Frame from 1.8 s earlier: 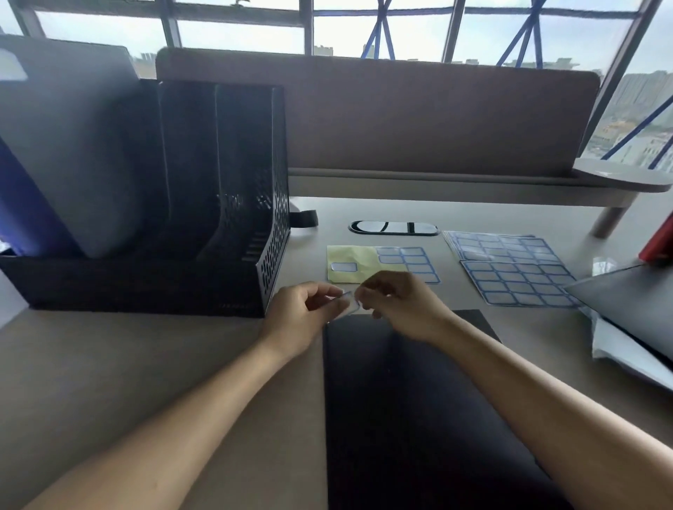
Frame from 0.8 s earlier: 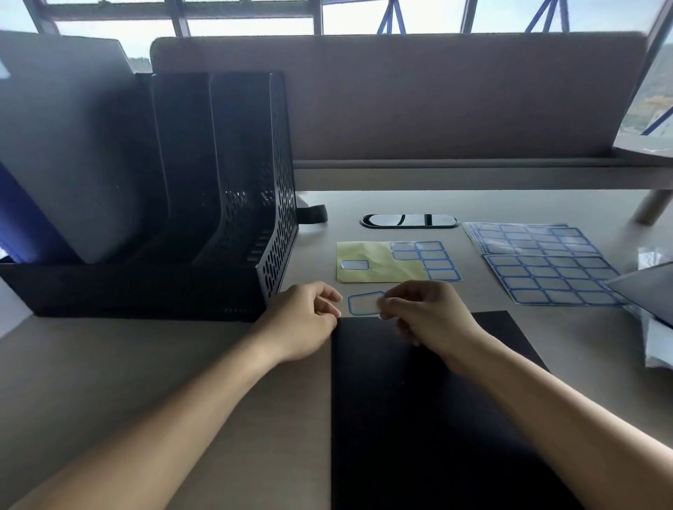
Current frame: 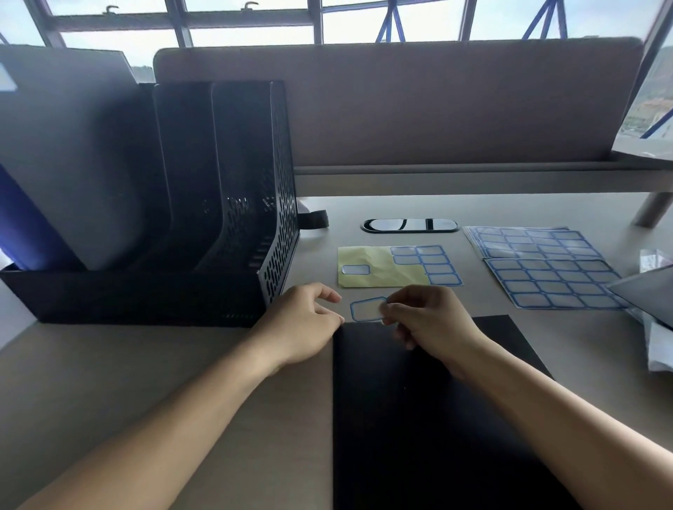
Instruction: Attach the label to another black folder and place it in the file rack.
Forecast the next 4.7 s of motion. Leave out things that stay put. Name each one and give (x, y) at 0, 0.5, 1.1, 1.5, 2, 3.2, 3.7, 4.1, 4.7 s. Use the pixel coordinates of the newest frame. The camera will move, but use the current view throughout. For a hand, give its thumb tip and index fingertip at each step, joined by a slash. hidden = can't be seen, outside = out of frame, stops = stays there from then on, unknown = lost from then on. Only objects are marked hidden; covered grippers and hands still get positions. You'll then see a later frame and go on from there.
plain black folder: (440, 419) (440, 419) (440, 415) (439, 415) (440, 414) (438, 401) (437, 389) (436, 379) (436, 376)
blue-bordered white label: (368, 309) (366, 312) (368, 308) (366, 318) (367, 321) (368, 324) (371, 316) stops
left hand: (335, 314)/(345, 298) (323, 315)/(335, 303) (345, 322)/(364, 318) (350, 328)/(363, 320) (361, 327)/(365, 321) (360, 315)/(362, 316) (363, 302)/(361, 304) (360, 300)/(360, 302) (359, 297)/(359, 300)
right hand: (380, 306)/(381, 312) (381, 309)/(380, 317) (379, 306)/(382, 316) (376, 313)/(381, 323) (377, 319)/(382, 328) (382, 323)/(383, 332) (384, 316)/(388, 326) (393, 280)/(404, 284) (380, 299)/(390, 313)

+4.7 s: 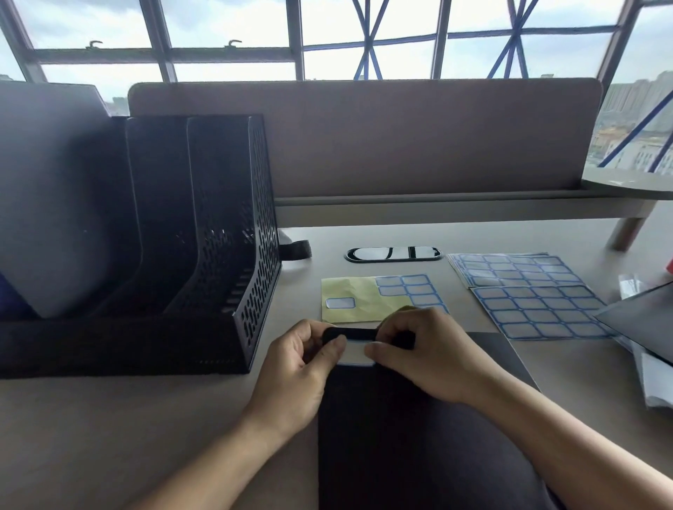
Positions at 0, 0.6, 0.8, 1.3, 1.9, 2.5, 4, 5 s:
plain black folder: (431, 433) (430, 436) (432, 438) (431, 441) (432, 447) (433, 448) (430, 451) (434, 457)
left hand: (344, 338)/(344, 341) (343, 338)/(344, 339) (343, 338)/(344, 339) (343, 337)/(344, 338) (341, 339)/(343, 342) (346, 339)/(341, 344) (356, 340)/(367, 350) (353, 355)/(366, 354)
right hand: (366, 342)/(378, 354) (364, 341)/(372, 348) (366, 341)/(375, 351) (368, 342)/(377, 353) (364, 343)/(375, 355) (363, 345)/(375, 355) (351, 337)/(364, 348) (351, 367)/(367, 357)

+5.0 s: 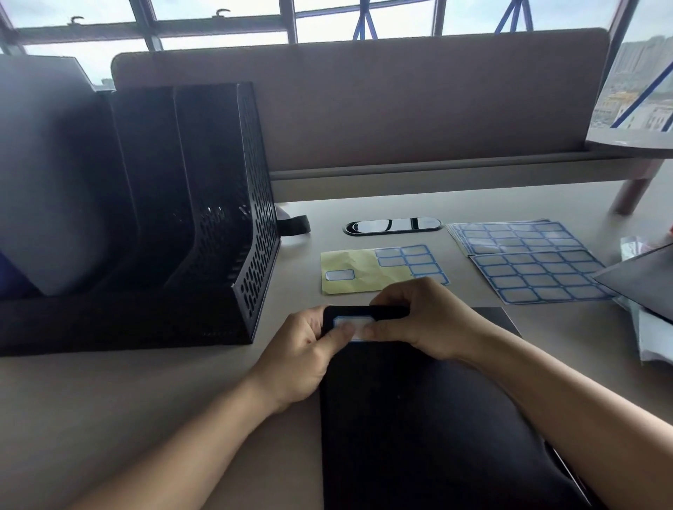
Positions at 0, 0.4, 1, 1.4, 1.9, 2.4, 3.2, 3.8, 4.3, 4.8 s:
plain black folder: (431, 412) (435, 412) (434, 412) (433, 415) (437, 413) (440, 433) (463, 461) (292, 349) outside outside
blue-bordered white label: (353, 327) (355, 326) (356, 326) (354, 328) (359, 327) (356, 329) (290, 357) outside hidden outside
left hand: (352, 321)/(365, 320) (354, 317)/(368, 346) (362, 324)/(365, 316) (355, 326)/(362, 323) (353, 294)/(331, 336) (346, 298)/(331, 335) (263, 303)/(271, 346) (145, 362)/(183, 329) outside outside
right hand: (349, 331)/(365, 323) (349, 331)/(375, 320) (360, 335)/(367, 314) (357, 340)/(367, 320) (356, 313)/(371, 312) (361, 298)/(375, 307) (485, 347)/(501, 384) (375, 230)/(364, 232) outside outside

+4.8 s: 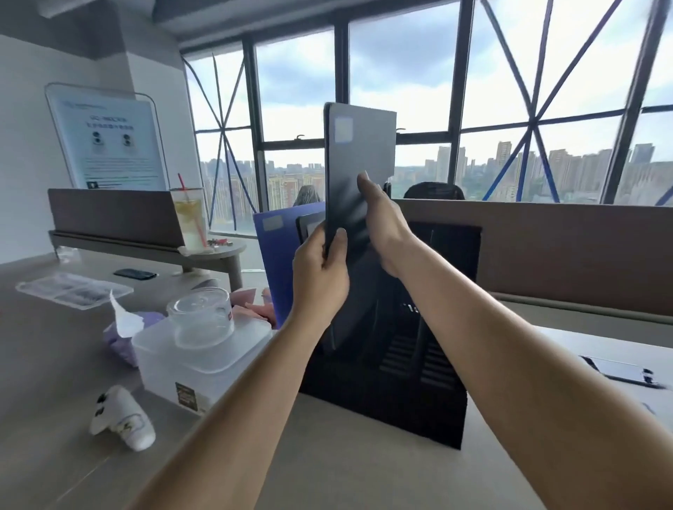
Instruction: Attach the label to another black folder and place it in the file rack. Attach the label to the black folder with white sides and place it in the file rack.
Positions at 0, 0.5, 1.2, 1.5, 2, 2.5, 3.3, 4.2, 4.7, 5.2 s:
plain black folder: (357, 221) (346, 182) (341, 209) (359, 254) (354, 293) (369, 289) stops
blue-bordered white label: (343, 129) (323, 61) (318, 113) (346, 172) (336, 224) (327, 233) hidden hidden hidden hidden
black folder with white spine: outside outside outside outside outside outside outside outside outside (622, 380)
left hand: (342, 228)/(349, 233) (330, 196)/(341, 177) (328, 223)/(335, 207) (350, 260)/(353, 244) (341, 297)/(342, 301) (344, 328)/(338, 324) outside outside outside outside/(652, 354)
right hand: (355, 167)/(362, 182) (324, 109)/(331, 135) (329, 154)/(341, 170) (346, 202)/(361, 210) (324, 235)/(339, 250) (359, 306)/(366, 303) outside outside outside outside

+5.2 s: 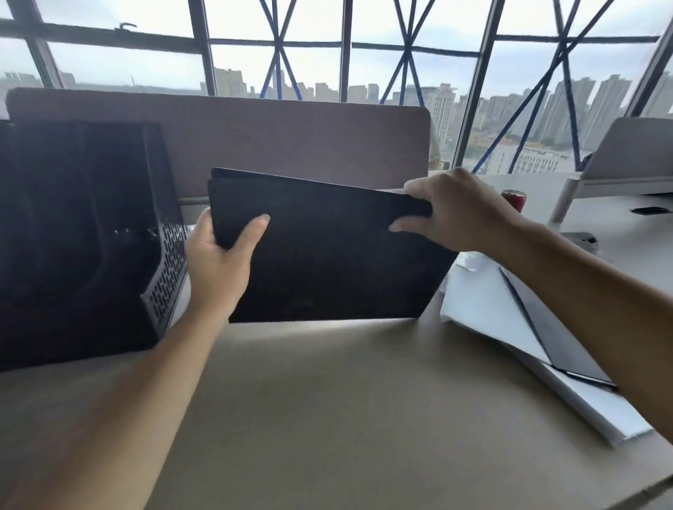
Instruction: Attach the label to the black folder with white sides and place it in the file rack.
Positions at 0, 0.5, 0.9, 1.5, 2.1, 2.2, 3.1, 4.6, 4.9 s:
black folder with white spine: (326, 250) (330, 234) (324, 233) (288, 198) (334, 328) (339, 350) (328, 393) (317, 366) (317, 366)
yellow label sheet: (280, 279) (280, 279) (280, 279) (280, 279) (280, 279) (280, 279) (280, 279) (264, 261) (253, 278)
blue-bordered white label: (245, 285) (245, 285) (245, 285) (245, 285) (245, 285) (245, 285) (245, 285) (244, 228) (232, 219)
left hand: (262, 218)/(249, 207) (249, 227)/(246, 247) (251, 221)/(261, 215) (319, 213)/(337, 192) (274, 264)/(257, 230) (277, 300)/(261, 253) (275, 329)/(274, 311) (220, 238)/(225, 230) (209, 227)/(232, 223)
right hand: (387, 225)/(398, 205) (379, 201)/(385, 203) (407, 215)/(404, 221) (312, 169)/(290, 209) (383, 250)/(375, 270) (375, 275)/(374, 292) (329, 288)/(335, 287) (277, 240)/(269, 231) (266, 234)/(265, 230)

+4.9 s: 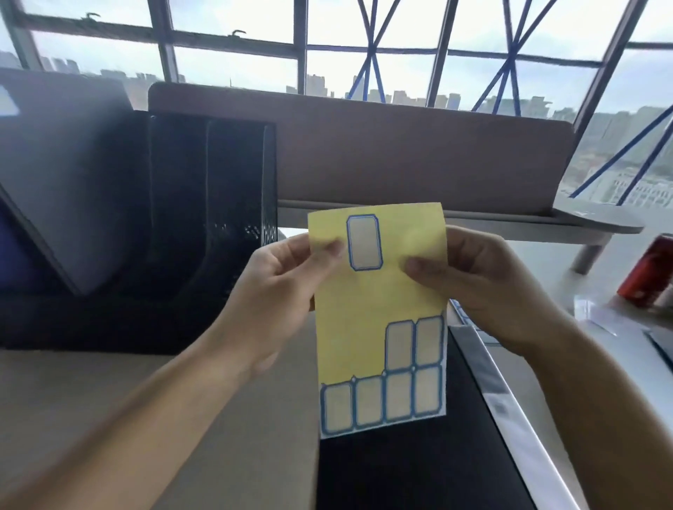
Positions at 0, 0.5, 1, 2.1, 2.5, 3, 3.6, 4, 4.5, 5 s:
black folder with white spine: (426, 442) (426, 442) (426, 442) (426, 442) (426, 442) (426, 442) (418, 430) (434, 453) (438, 461) (429, 443)
yellow label sheet: (381, 318) (370, 324) (369, 324) (337, 304) (331, 260) (366, 294) (366, 302) stops
blue-bordered white label: (364, 242) (383, 278) (394, 287) (399, 285) (419, 273) (435, 271) (393, 320) (391, 360) (415, 363) (355, 343)
left hand: (343, 251)/(364, 246) (370, 262)/(385, 262) (371, 246)/(388, 269) (329, 225)/(334, 252) (315, 214)/(327, 211) (327, 289)/(319, 281) (344, 339)/(335, 315) (351, 343)/(349, 321) (339, 349)/(342, 349) (351, 384)/(354, 337)
right hand: (404, 266)/(398, 258) (376, 278)/(380, 250) (381, 284)/(384, 261) (396, 264)/(402, 261) (416, 258)/(414, 253) (435, 261)/(432, 257) (396, 326)/(393, 318) (397, 360)/(390, 352) (401, 364)/(410, 345) (349, 347)/(360, 333)

